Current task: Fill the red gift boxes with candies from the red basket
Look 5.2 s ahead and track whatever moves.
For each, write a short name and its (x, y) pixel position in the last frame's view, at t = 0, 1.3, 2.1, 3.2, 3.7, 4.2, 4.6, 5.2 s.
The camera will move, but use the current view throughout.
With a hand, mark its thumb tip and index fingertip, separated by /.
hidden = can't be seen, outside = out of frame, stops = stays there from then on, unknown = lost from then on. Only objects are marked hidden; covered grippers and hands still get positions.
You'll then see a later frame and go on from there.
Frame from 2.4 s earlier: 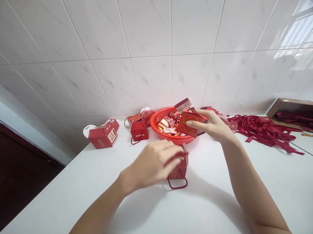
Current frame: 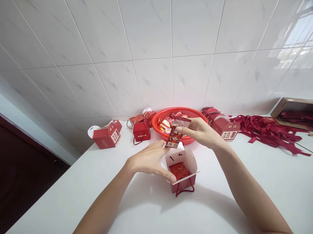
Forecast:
dark red and white snack packets: (177, 131) (177, 135) (180, 156) (174, 169) (174, 169) (174, 169) hidden hidden
left hand: (177, 181)/(178, 150) (177, 144)/(175, 149) (178, 180)/(170, 160) (179, 185)/(174, 159) (177, 178)/(180, 163) (167, 168)/(175, 150) (177, 161)/(177, 151) (179, 168)/(171, 168)
right hand: (175, 129)/(174, 131) (175, 127)/(175, 124) (178, 146)/(177, 145) (183, 160)/(186, 165) unknown

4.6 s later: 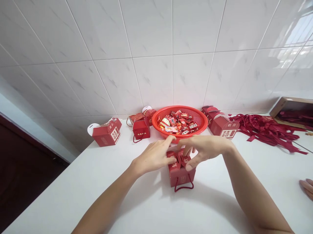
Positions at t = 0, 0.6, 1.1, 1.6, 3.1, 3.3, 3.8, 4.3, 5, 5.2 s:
red gift box with rope handles and white label: (181, 168) (183, 170) (182, 171) (233, 140) (238, 140) stops
red gift box with white double-happiness label: (105, 135) (105, 135) (105, 135) (105, 135) hidden (130, 155) (188, 158) (190, 164) (184, 163) (183, 161)
left hand: (177, 159)/(177, 149) (179, 165)/(170, 165) (181, 163)/(174, 160) (174, 157)/(173, 153) unknown
right hand: (189, 164)/(178, 160) (187, 161)/(188, 152) (176, 170)/(179, 155) (228, 134)/(233, 132) (205, 139)/(203, 136) (198, 142)/(197, 141) (190, 156)/(185, 149) (198, 157)/(206, 157) (198, 173)/(187, 142) (195, 168)/(187, 140)

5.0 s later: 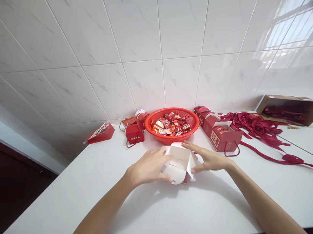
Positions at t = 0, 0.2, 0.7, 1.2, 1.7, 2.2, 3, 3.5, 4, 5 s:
handful of red wrapped candies: hidden hidden hidden hidden hidden hidden (163, 118) (167, 119) (170, 121) (181, 118)
left hand: (174, 180)/(169, 169) (173, 178)/(169, 167) (175, 180)/(169, 167) (169, 143)/(170, 144) (165, 137)/(164, 136) unknown
right hand: (191, 173)/(181, 143) (188, 169)/(180, 142) (193, 163)/(184, 145) (184, 125)/(183, 127) (177, 136)/(179, 131) (181, 138)/(177, 135) (177, 122)/(178, 120) (167, 124)/(170, 124) (169, 126)/(172, 123) (177, 112)/(180, 115)

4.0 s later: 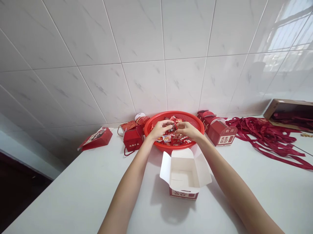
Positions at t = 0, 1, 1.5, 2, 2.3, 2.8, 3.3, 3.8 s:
handful of red wrapped candies: (174, 127) (186, 124) (180, 127) (186, 124) (185, 124) (186, 124) (185, 126) (186, 124)
left hand: (173, 126)/(175, 124) (177, 138)/(173, 137) (178, 133)/(175, 124) (169, 149)/(171, 147) (165, 147)/(166, 144) (173, 136)/(173, 131) (166, 148)/(172, 144) (176, 131)/(174, 132)
right hand: (173, 133)/(176, 129) (181, 118)/(185, 121) (178, 125)/(180, 124) (182, 123)/(185, 121) stops

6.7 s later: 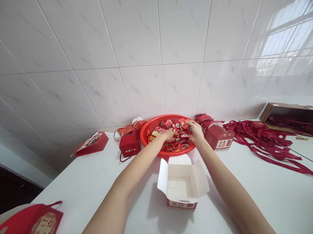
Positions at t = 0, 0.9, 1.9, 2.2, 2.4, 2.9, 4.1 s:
red gift box with white double-happiness label: (182, 184) (182, 184) (182, 184) (182, 184) (182, 184) (182, 184) (187, 204)
handful of red wrapped candies: (187, 127) (186, 127) (181, 192) (181, 192) (181, 192) (181, 192) hidden
right hand: (184, 121)/(187, 121) (181, 120)/(182, 120) (176, 162)/(179, 165) (172, 162)/(180, 162) (171, 163)/(177, 164) (198, 168)/(206, 167) (195, 196)/(186, 187)

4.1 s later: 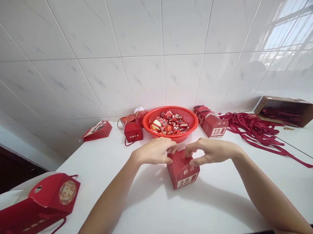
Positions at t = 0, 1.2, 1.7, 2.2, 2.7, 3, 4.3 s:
red gift box with white double-happiness label: (183, 169) (214, 150) (223, 137) (226, 136) stops
small red gift box with gold text and rope handle: (133, 132) (133, 132) (133, 132) (133, 132) (133, 132) (135, 137) (173, 159)
left hand: (172, 160)/(169, 155) (175, 162)/(175, 153) (151, 135)/(152, 131) (132, 127)/(132, 119) (132, 133)/(134, 125) (133, 133)/(133, 133) unknown
right hand: (190, 165)/(183, 161) (208, 145)/(212, 141) (215, 130)/(224, 129) (213, 128)/(218, 121) (197, 140)/(196, 135) (192, 145)/(190, 141) (183, 158)/(184, 150)

